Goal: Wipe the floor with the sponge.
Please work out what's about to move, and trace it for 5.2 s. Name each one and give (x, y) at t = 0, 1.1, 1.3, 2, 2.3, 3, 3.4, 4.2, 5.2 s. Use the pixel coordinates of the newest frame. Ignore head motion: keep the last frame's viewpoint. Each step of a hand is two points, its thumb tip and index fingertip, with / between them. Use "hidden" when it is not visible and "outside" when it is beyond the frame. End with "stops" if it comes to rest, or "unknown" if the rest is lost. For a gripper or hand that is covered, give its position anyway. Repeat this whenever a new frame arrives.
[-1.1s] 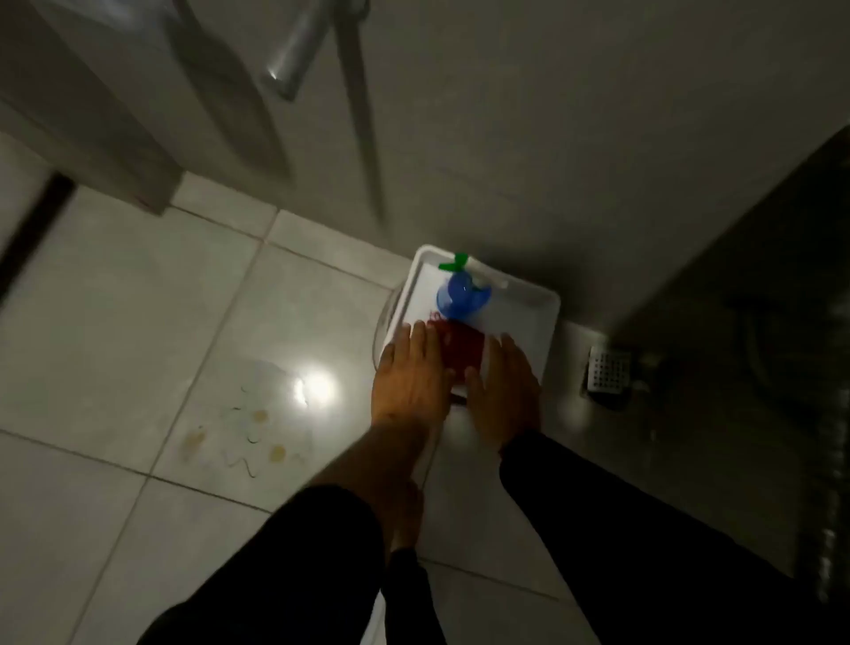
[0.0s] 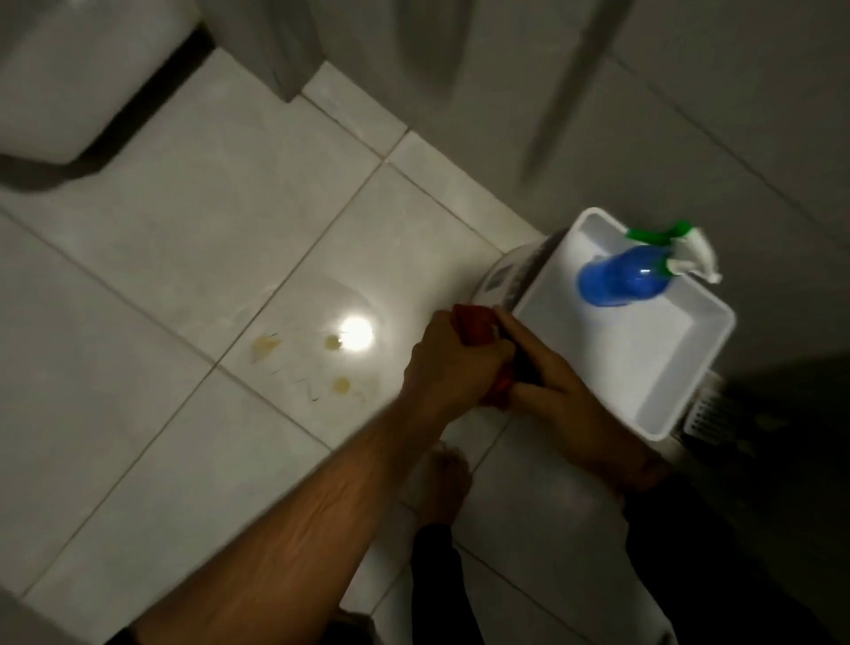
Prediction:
red sponge: (485, 348) (233, 351) (276, 388) (310, 414) (349, 346) (319, 278) (270, 302) (310, 318) (242, 385)
left hand: (504, 348)/(477, 339) (232, 407)/(208, 388) stops
right hand: (481, 396)/(476, 325) (230, 365)/(217, 335) (280, 404)/(256, 376) (311, 426)/(302, 401) (347, 357)/(349, 325) (305, 292)/(309, 262) (269, 330)/(265, 293) (311, 339)/(315, 309) (252, 403)/(235, 380)

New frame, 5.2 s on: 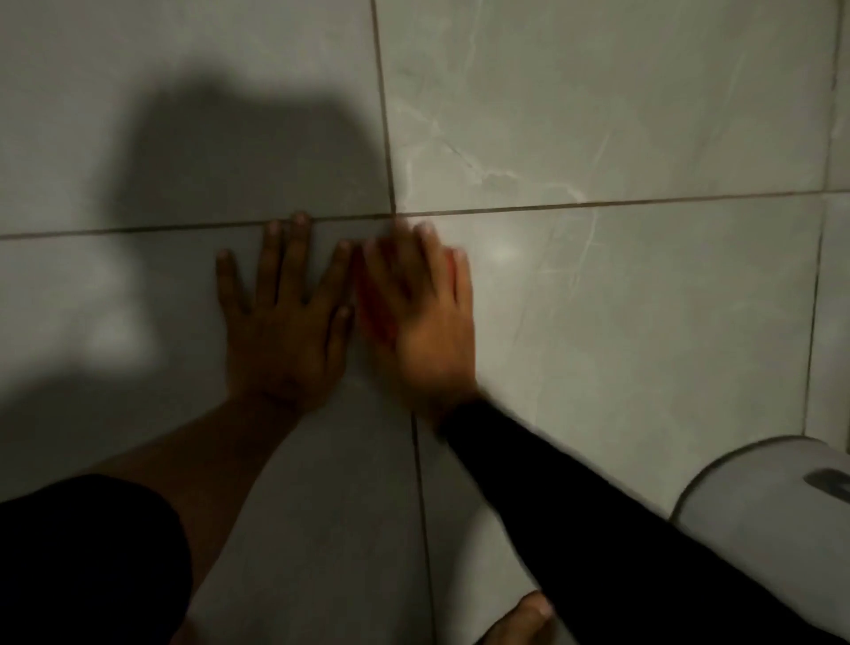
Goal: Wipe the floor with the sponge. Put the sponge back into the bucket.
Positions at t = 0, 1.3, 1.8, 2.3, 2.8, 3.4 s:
red sponge: (398, 290) (448, 230) (606, 348) (593, 415) outside outside
left hand: (338, 304)/(330, 238) (337, 302)/(327, 235) (339, 303)/(331, 237) (507, 352)/(457, 332) outside outside
right hand: (379, 327)/(387, 267) (421, 254)/(440, 186) (578, 342)/(605, 305) (632, 393)/(581, 366) outside outside

